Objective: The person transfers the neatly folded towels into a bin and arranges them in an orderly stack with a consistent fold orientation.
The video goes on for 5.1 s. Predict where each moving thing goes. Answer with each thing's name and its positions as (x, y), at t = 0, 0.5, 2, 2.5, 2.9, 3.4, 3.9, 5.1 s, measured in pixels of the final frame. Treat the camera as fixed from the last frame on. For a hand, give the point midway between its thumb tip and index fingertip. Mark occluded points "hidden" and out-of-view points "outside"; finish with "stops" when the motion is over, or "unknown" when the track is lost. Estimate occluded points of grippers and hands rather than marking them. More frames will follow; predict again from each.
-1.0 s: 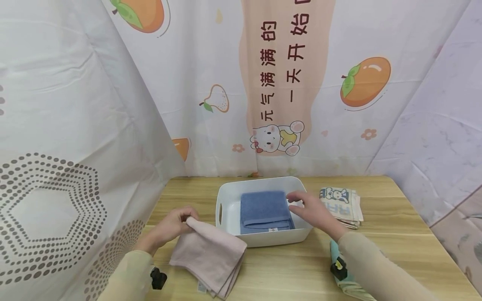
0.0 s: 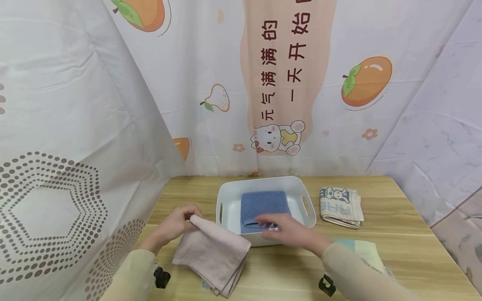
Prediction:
folded pink towel: (213, 254) (214, 252) (232, 244) (242, 240) (251, 237) (253, 232) (251, 225) (252, 218)
left hand: (198, 227) (200, 227) (210, 223) (218, 222) (225, 218) (228, 213) (226, 206) (225, 201)
right hand: (255, 230) (245, 241) (252, 233) (260, 223) (267, 214) (271, 205) (273, 206) (270, 211)

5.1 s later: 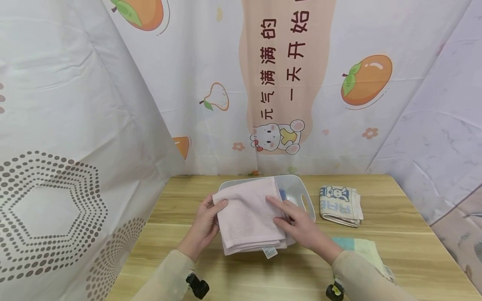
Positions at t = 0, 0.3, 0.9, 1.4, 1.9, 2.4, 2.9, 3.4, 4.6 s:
folded pink towel: (251, 217) (253, 216) (258, 213) (262, 209) (263, 208) (262, 207) (263, 203) (265, 198) (263, 194)
left hand: (224, 200) (227, 200) (228, 197) (230, 200) (238, 203) (239, 202) (241, 198) (244, 194) (247, 190)
right hand: (269, 210) (268, 211) (276, 201) (279, 197) (282, 196) (280, 197) (281, 193) (281, 186) (276, 182)

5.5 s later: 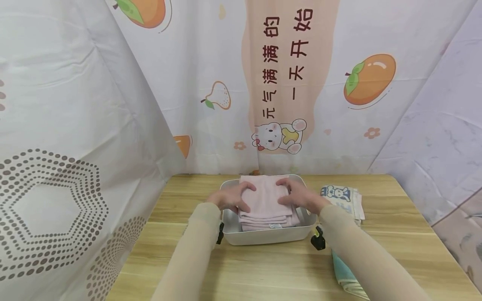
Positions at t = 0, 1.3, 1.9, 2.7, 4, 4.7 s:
left hand: (251, 203) (250, 213) (246, 210) (245, 211) (228, 197) (221, 194)
right hand: (276, 192) (276, 202) (279, 205) (281, 208) (289, 205) (293, 201)

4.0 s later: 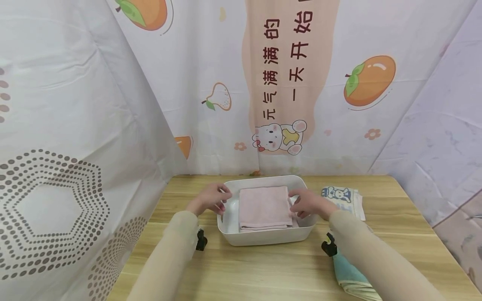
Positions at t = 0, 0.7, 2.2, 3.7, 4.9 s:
left hand: (229, 197) (221, 195) (219, 204) stops
right hand: (290, 206) (293, 202) (312, 195) (364, 227) (372, 247)

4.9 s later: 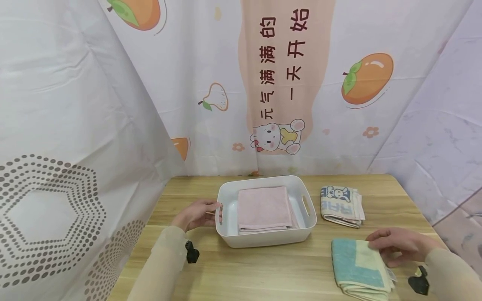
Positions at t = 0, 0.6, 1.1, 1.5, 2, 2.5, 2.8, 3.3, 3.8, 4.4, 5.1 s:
teal and cream towel: (361, 268) (361, 268) (360, 269) (360, 269) (361, 268) (362, 268) (359, 268) (359, 268) (358, 265) (358, 245) (357, 225)
right hand: (372, 247) (374, 253) (374, 257) (374, 258) (375, 256) (377, 255) (373, 254) (368, 249) (365, 243) (367, 226) (370, 212)

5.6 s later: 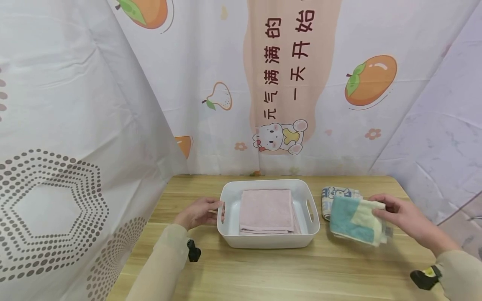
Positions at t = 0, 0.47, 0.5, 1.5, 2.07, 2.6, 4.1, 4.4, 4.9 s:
teal and cream towel: (357, 220) (356, 213) (356, 213) (348, 200) (336, 196) (319, 197) (290, 197) (286, 196) (281, 188)
left hand: (221, 206) (219, 201) (219, 200) (232, 181) (247, 184) (258, 186) (272, 190) (269, 187) (264, 180)
right hand: (373, 207) (373, 201) (373, 201) (366, 186) (354, 182) (335, 182) (302, 182) (298, 181) (296, 176)

